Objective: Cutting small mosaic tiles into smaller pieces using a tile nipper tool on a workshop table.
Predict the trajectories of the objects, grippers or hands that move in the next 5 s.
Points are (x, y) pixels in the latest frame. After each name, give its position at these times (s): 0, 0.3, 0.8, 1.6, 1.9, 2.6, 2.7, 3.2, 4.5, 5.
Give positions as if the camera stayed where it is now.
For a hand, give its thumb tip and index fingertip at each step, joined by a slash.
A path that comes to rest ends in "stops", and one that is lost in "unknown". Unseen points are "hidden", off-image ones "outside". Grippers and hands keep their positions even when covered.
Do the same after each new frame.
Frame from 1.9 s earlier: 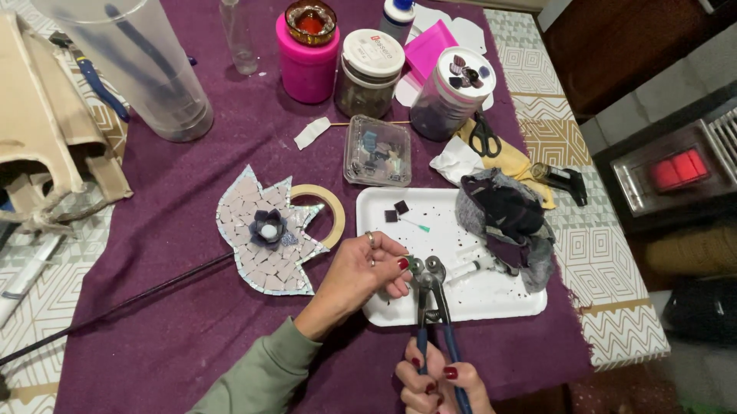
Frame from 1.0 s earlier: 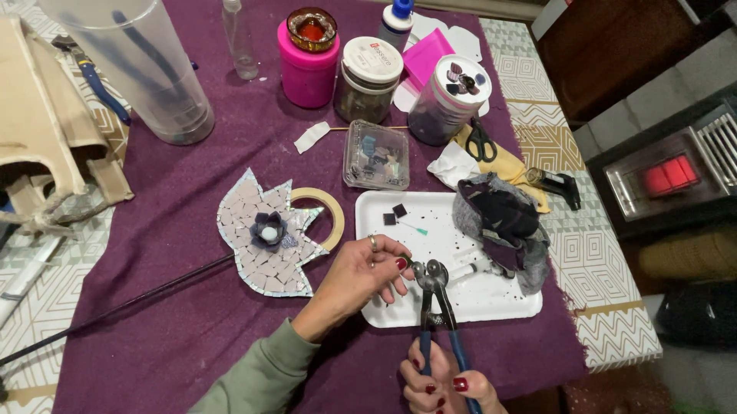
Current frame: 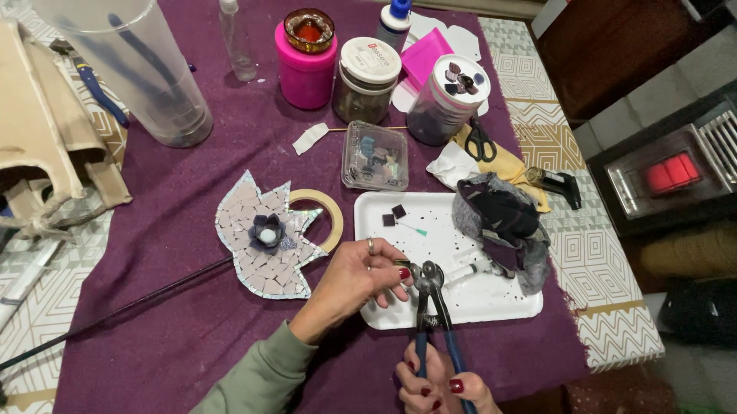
blue-handled tile nipper: (433, 321) (434, 321) (424, 325) (423, 323) (422, 323) (417, 323) (416, 323) (418, 324) stops

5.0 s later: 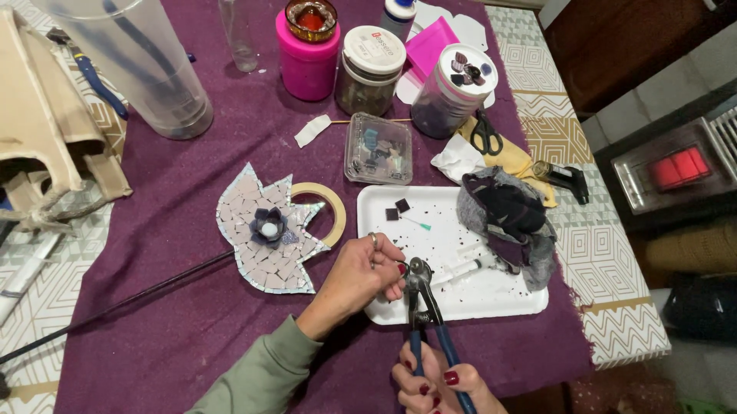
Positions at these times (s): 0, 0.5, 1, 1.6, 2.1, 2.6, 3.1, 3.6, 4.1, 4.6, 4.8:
right hand: (453, 376)/(414, 365) (451, 375)/(418, 365) (456, 372)/(418, 363) (452, 372)/(415, 363) (439, 369)/(417, 364) (463, 376)/(417, 364) (460, 375)/(416, 364) (450, 369)/(421, 366) (466, 381)/(419, 367) (459, 376)/(421, 368) (457, 377)/(421, 367)

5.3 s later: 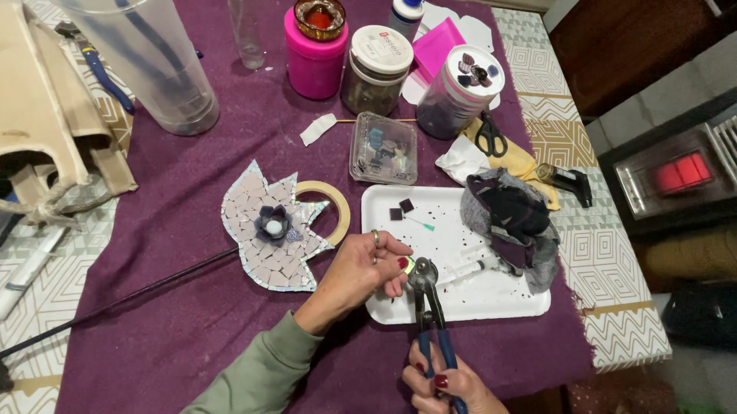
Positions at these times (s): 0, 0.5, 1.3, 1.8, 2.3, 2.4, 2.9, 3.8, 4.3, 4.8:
right hand: (454, 370)/(427, 366) (464, 390)/(426, 368) (459, 389)/(421, 369) (457, 386)/(424, 369) (453, 384)/(428, 370) (459, 386)/(423, 370) (452, 381)/(426, 370) (459, 386)/(427, 371) (448, 378)/(428, 370) (456, 380)/(424, 370)

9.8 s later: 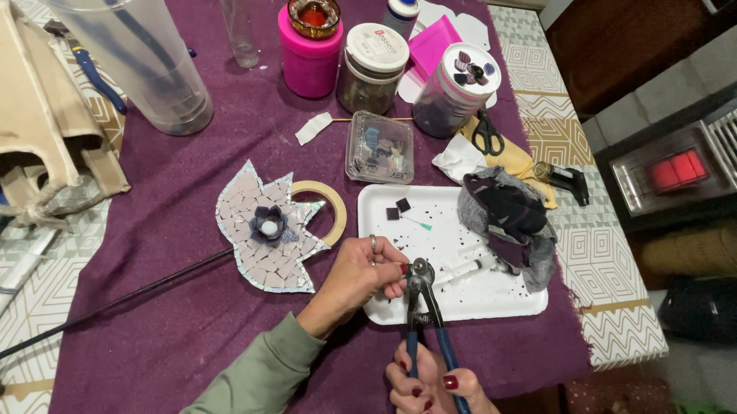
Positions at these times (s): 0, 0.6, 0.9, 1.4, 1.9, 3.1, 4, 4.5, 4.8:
small dark green mosaic tile: (410, 269) (407, 268) (409, 266) (406, 255) (405, 252) (404, 254) (412, 265) stops
left hand: (400, 269)/(405, 267) (401, 268)/(406, 267) (401, 267)/(405, 264) (399, 259)/(411, 245) (390, 241)/(403, 244) (395, 251)/(407, 243) (405, 266)/(408, 257) stops
right hand: (452, 375)/(409, 365) (438, 370)/(416, 367) (440, 369)/(419, 366) (472, 374)/(425, 365) (474, 373)/(423, 364) (471, 375)/(423, 363) (465, 378)/(420, 364) (457, 379)/(420, 366) (454, 378)/(423, 367)

